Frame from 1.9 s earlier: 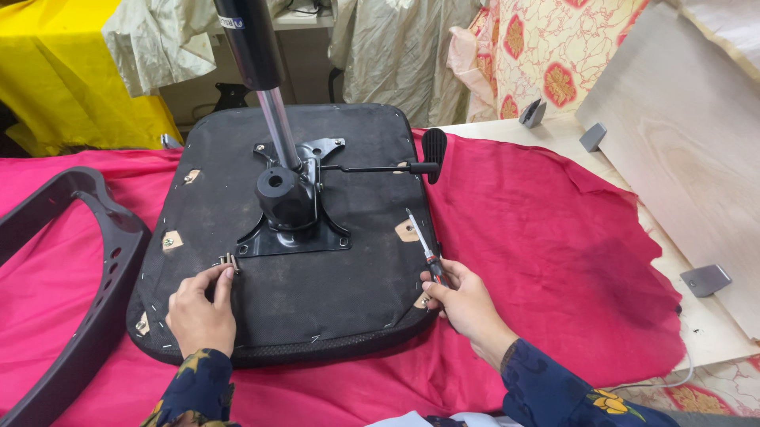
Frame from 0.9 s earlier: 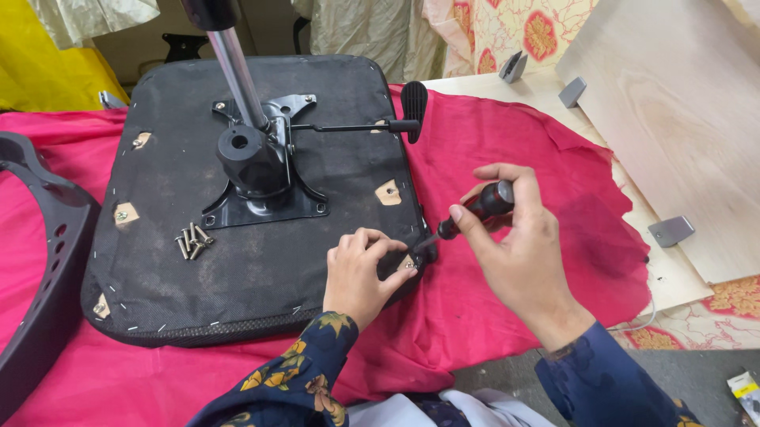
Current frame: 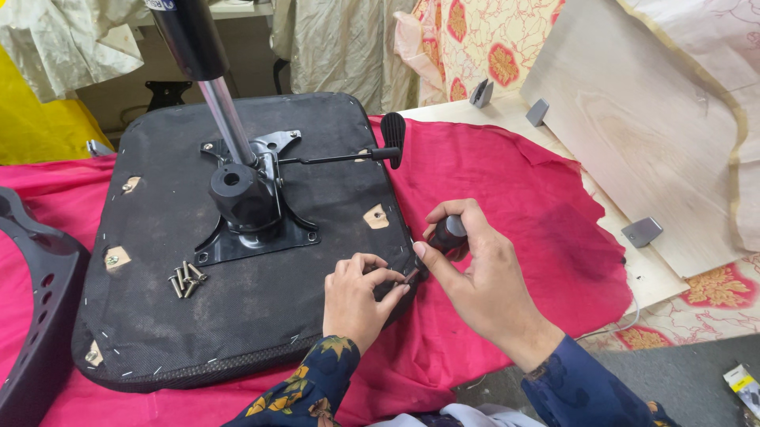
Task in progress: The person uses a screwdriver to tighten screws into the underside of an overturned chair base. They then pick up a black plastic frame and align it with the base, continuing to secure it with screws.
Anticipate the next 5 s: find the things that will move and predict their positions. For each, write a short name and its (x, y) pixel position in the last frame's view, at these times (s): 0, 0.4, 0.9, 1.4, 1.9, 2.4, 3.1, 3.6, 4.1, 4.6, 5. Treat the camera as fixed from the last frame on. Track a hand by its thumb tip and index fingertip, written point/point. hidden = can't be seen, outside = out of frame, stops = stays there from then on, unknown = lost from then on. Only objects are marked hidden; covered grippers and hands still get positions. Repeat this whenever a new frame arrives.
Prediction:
screwdriver with black and red handle: (439, 242) (435, 243) (425, 249) (424, 243) (429, 236) (424, 239) (418, 234) (422, 228) (416, 234) (423, 227) (429, 233)
right hand: (422, 246)/(434, 221) (424, 230)/(427, 212) (420, 245)/(423, 217) (433, 236)/(429, 214) (434, 228)/(433, 206) (434, 228)/(426, 213) (424, 228)/(416, 210) (424, 227)/(416, 207) (406, 235)/(405, 222) (411, 235)/(416, 211) (418, 239)/(418, 219)

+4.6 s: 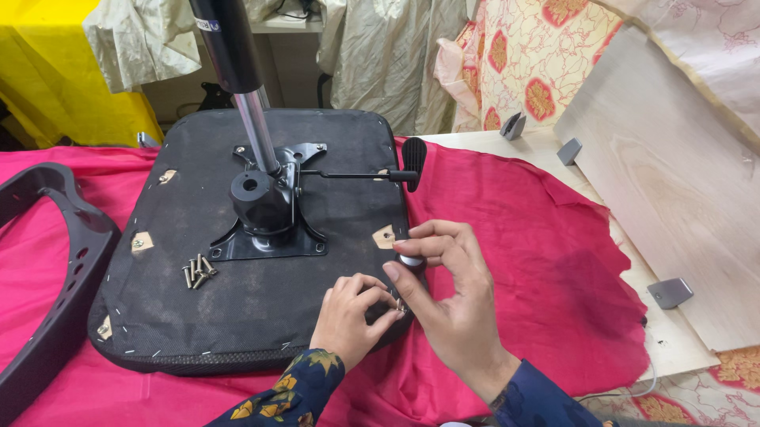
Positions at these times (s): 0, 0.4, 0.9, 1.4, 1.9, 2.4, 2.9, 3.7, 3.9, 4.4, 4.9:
screwdriver with black and red handle: (408, 263) (415, 270) (415, 265) (413, 272) (405, 270) (400, 278) (408, 272) (408, 277) stops
right hand: (395, 269)/(403, 246) (403, 274)/(405, 254) (422, 255)/(415, 234) (431, 252)/(422, 234) (417, 248)/(412, 230) (411, 264)/(406, 241) (423, 254)/(416, 233) (410, 256)/(410, 236) (423, 257)/(418, 233) (418, 256)/(411, 232) (402, 265)/(411, 244)

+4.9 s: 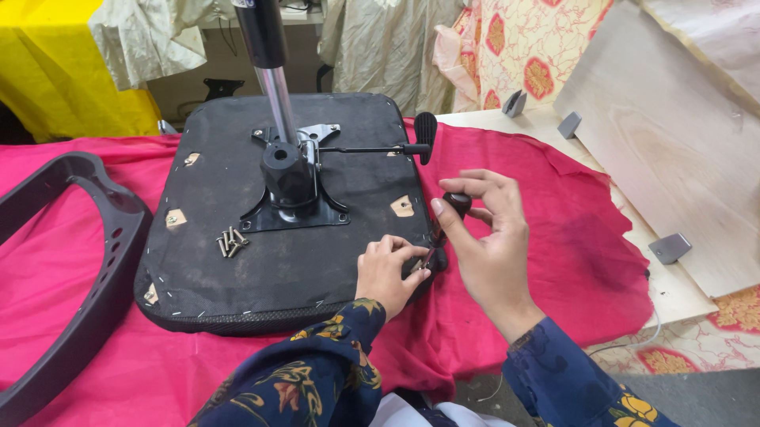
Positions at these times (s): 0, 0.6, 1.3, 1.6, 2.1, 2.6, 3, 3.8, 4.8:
left hand: (427, 274)/(424, 261) (428, 274)/(423, 267) (432, 275)/(426, 265) (428, 275)/(425, 266) (429, 274)/(427, 263) (428, 276)/(422, 267) (428, 280)/(415, 258) (407, 275)/(391, 235) (399, 266)/(390, 239)
right hand: (443, 207)/(450, 187) (456, 187)/(459, 173) (472, 183)/(465, 167) (456, 185)/(456, 168) (447, 183)/(451, 169) (442, 191)/(449, 178) (444, 196)/(449, 178) (446, 205)/(444, 183) (449, 196)/(455, 182)

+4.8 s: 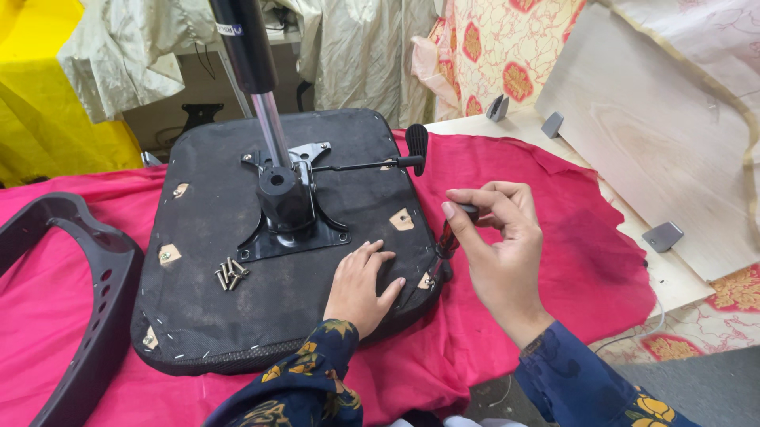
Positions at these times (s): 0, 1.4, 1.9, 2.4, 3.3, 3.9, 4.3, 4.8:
left hand: (400, 280)/(388, 253) (415, 284)/(407, 240) (421, 284)/(426, 274) (424, 283)/(421, 273) (437, 281)/(418, 271) (424, 281)/(422, 272) (428, 287)/(432, 274) (442, 288)/(420, 279)
right hand: (450, 209)/(454, 194) (448, 212)/(445, 189) (443, 214)/(440, 197) (440, 218)/(442, 199) (449, 222)/(438, 199) (465, 217)/(451, 197) (459, 220)/(453, 199) (453, 220)/(446, 196)

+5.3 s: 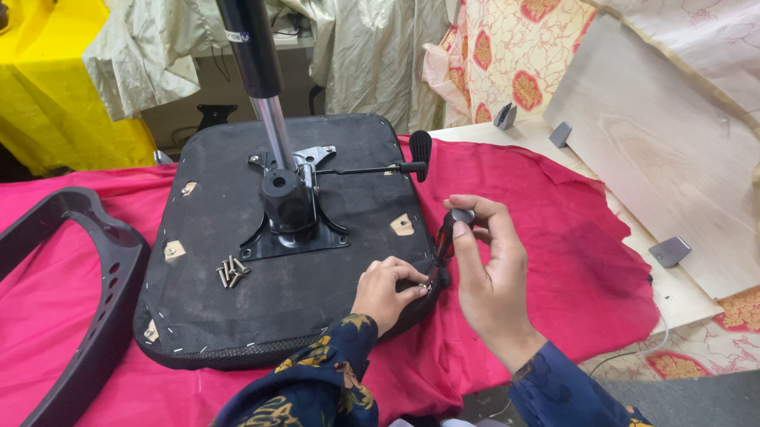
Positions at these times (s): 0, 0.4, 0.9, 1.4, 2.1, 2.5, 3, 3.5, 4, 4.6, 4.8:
right hand: (459, 222)/(456, 202) (454, 223)/(456, 198) (459, 215)/(457, 192) (468, 215)/(465, 194) (445, 227)/(454, 205) (460, 220)/(452, 198) (451, 217)/(447, 201) (442, 223)/(446, 204) (447, 219)/(452, 203) (448, 225)/(448, 210) (461, 221)/(452, 201)

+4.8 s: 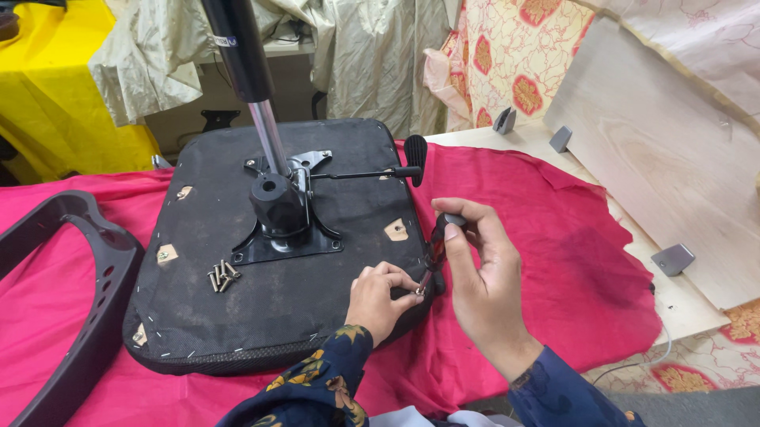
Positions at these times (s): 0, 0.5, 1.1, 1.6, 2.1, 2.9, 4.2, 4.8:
left hand: (419, 300)/(416, 291) (422, 298)/(416, 287) (423, 302)/(416, 294) (426, 302)/(413, 286) (434, 306)/(411, 263) (425, 302)/(423, 288) (428, 301)/(418, 295) (421, 299)/(421, 289)
right hand: (449, 227)/(440, 207) (432, 229)/(428, 208) (425, 229)/(424, 202) (434, 221)/(432, 198) (428, 228)/(431, 208) (451, 224)/(443, 209) (439, 237)/(438, 211) (438, 241)/(434, 217)

